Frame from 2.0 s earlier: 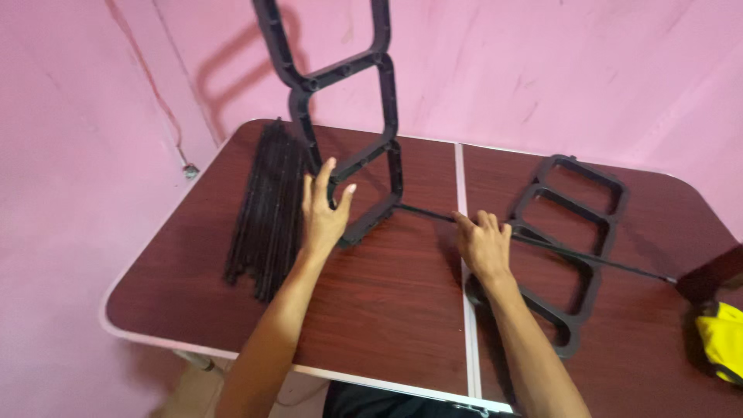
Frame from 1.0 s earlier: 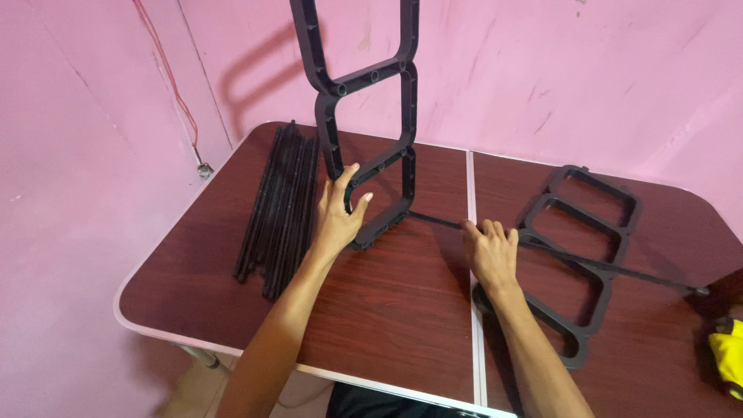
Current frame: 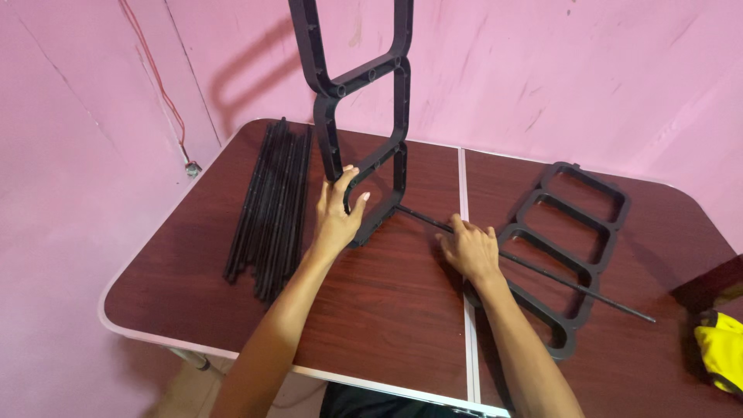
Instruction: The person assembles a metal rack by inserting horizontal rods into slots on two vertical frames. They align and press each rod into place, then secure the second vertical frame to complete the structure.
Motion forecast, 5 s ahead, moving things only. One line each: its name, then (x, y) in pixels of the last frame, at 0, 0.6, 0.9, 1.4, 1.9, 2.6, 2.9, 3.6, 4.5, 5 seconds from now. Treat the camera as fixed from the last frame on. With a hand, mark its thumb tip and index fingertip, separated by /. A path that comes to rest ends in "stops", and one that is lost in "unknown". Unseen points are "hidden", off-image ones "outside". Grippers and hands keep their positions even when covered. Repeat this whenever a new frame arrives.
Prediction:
black plastic rack side frame: (362, 115) (366, 118) (331, 105) (329, 105) (332, 105) (333, 108) (335, 104) (329, 103) (324, 101) (317, 99)
black metal rod: (525, 264) (505, 274) (488, 231) (490, 226) (489, 225) (486, 226) (485, 224) (492, 230) stops
black metal rod: hidden hidden hidden hidden hidden hidden hidden hidden (322, 227) (347, 247)
left hand: (368, 195)/(354, 168) (350, 190)/(349, 166) (331, 180)/(325, 159) (343, 184)/(328, 158) (344, 185)/(329, 159) (339, 182)/(328, 154) (341, 182)/(334, 151) (326, 190)/(315, 149) (329, 180)/(318, 148) (332, 180)/(315, 150)
right hand: (441, 235)/(453, 227) (445, 241)/(453, 217) (473, 249)/(480, 225) (495, 234)/(495, 228) (493, 235)/(493, 228) (492, 236)/(494, 220) (478, 233)/(487, 209) (300, 288)/(294, 264) (327, 307)/(328, 284) (413, 347)/(396, 328)

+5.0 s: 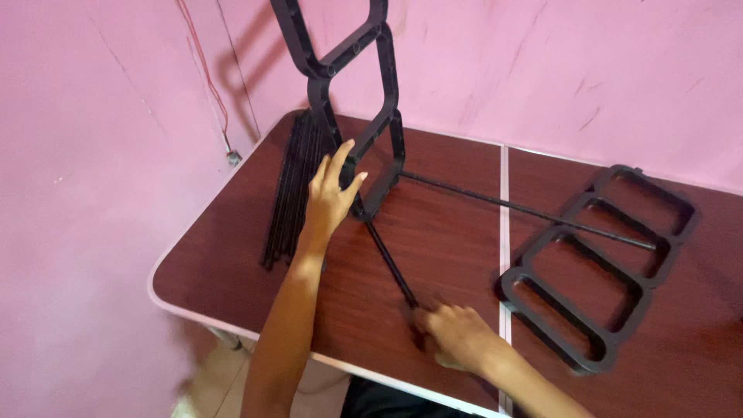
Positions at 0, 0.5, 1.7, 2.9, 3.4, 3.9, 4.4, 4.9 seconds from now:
black plastic rack side frame: (354, 91) (359, 92) (366, 99) (375, 102) stops
black metal rod: (377, 240) (412, 258) (528, 249) (524, 251) (519, 252) stops
left hand: (365, 173)/(350, 143) (366, 173)/(352, 141) (364, 175)/(361, 145) (376, 184)/(363, 152) (380, 188)/(367, 152) stops
right hand: (440, 346)/(423, 325) (436, 298)/(440, 273) (549, 263)/(549, 247) (518, 255)/(525, 245) (514, 256)/(521, 247) (515, 257)/(520, 245) (515, 260)/(519, 247) (510, 257)/(514, 249)

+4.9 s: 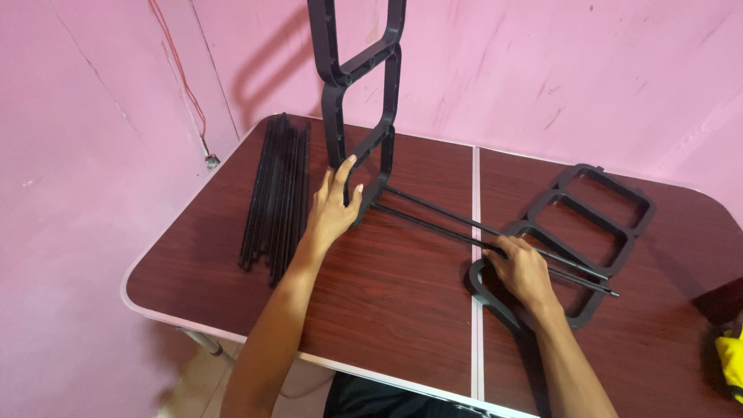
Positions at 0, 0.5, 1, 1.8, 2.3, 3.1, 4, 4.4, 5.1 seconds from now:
black plastic rack side frame: (360, 104) (356, 102) (352, 101) (357, 103) (360, 103) (316, 93) (319, 90) stops
black metal rod: (495, 248) (494, 253) (491, 253) (489, 254) (487, 260) (446, 231) stops
black metal rod: hidden hidden hidden hidden hidden hidden (315, 222) (318, 228) (334, 244)
left hand: (362, 187)/(352, 154) (359, 186)/(348, 153) (353, 184)/(344, 152) (350, 188)/(350, 157) (356, 185)/(350, 157) (335, 183)/(311, 144) (337, 182)/(314, 146) stops
right hand: (488, 253)/(491, 245) (485, 252)/(490, 248) (486, 255)/(483, 246) (474, 255)/(474, 242) (476, 253)/(476, 238) (338, 274)/(332, 249) (329, 284)/(325, 270) (332, 293)/(332, 286) (375, 319)/(373, 309)

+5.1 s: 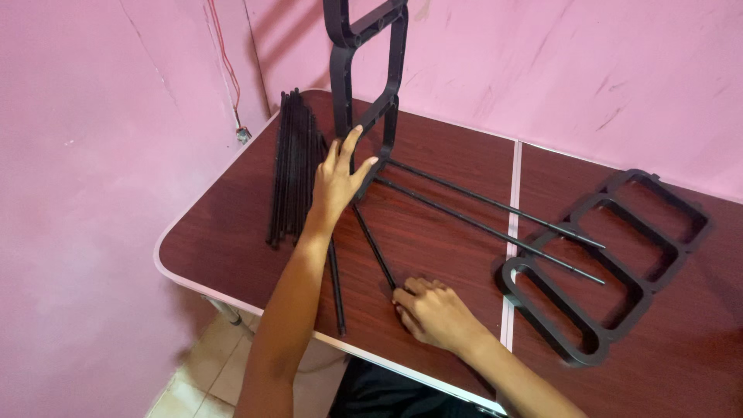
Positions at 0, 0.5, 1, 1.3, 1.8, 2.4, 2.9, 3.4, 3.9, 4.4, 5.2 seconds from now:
black metal rod: (365, 229) (368, 235) (386, 247) (384, 247) (414, 266) (440, 274) (472, 272) (485, 257) (530, 218) (499, 237) (491, 237)
right hand: (400, 310)/(399, 299) (401, 317)/(403, 310) (442, 336)/(437, 320) (425, 324)/(423, 310) (484, 350)/(470, 316) (517, 330)/(498, 296) (519, 301)/(512, 265) (489, 272)/(480, 250) (519, 221)/(538, 215) (492, 241)/(503, 234) (487, 241)/(498, 234)

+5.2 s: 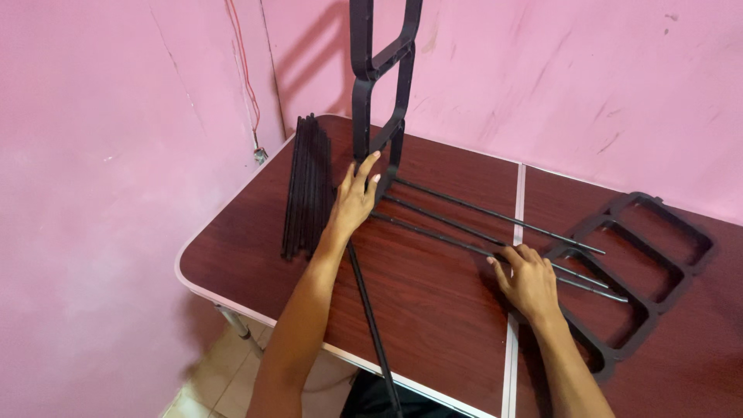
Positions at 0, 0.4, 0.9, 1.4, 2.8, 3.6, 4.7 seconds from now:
black metal rod: (497, 257) (496, 261) (494, 263) (495, 266) (496, 253) (492, 255) (484, 232)
left hand: (379, 178)/(375, 152) (380, 180)/(377, 154) (375, 176)/(371, 152) (376, 178)/(373, 154) (373, 175)/(349, 148) stops
right hand: (493, 260)/(504, 254) (491, 262)/(499, 261) (488, 268)/(495, 264) (484, 268)/(493, 263) (488, 255)/(490, 245) (483, 256)/(487, 250) (516, 326)/(553, 277)

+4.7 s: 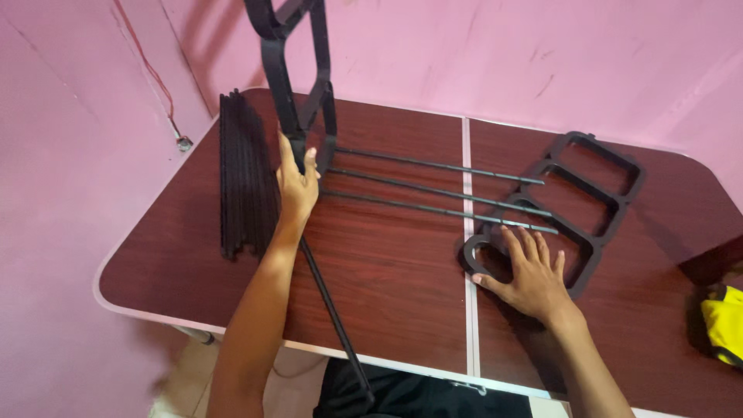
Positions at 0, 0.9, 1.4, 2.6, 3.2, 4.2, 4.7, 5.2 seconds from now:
black plastic rack side frame: (297, 64) (293, 65) (288, 60) (286, 61) (284, 55) (278, 47) stops
black metal rod: (318, 279) (318, 279) (322, 287) (419, 289) (467, 196) (440, 161) (416, 167) (433, 163)
left hand: (313, 150)/(278, 125) (312, 152)/(263, 113) (308, 159)/(274, 114) (303, 153)/(270, 113) (291, 145)/(278, 114) (288, 141)/(264, 108) stops
right hand: (475, 281)/(504, 227) (444, 269)/(455, 222) (325, 307)/(328, 267) (456, 339)/(450, 321) (488, 254)/(494, 223) (486, 204)/(480, 177) (467, 195)/(463, 175) (474, 188)/(467, 165)

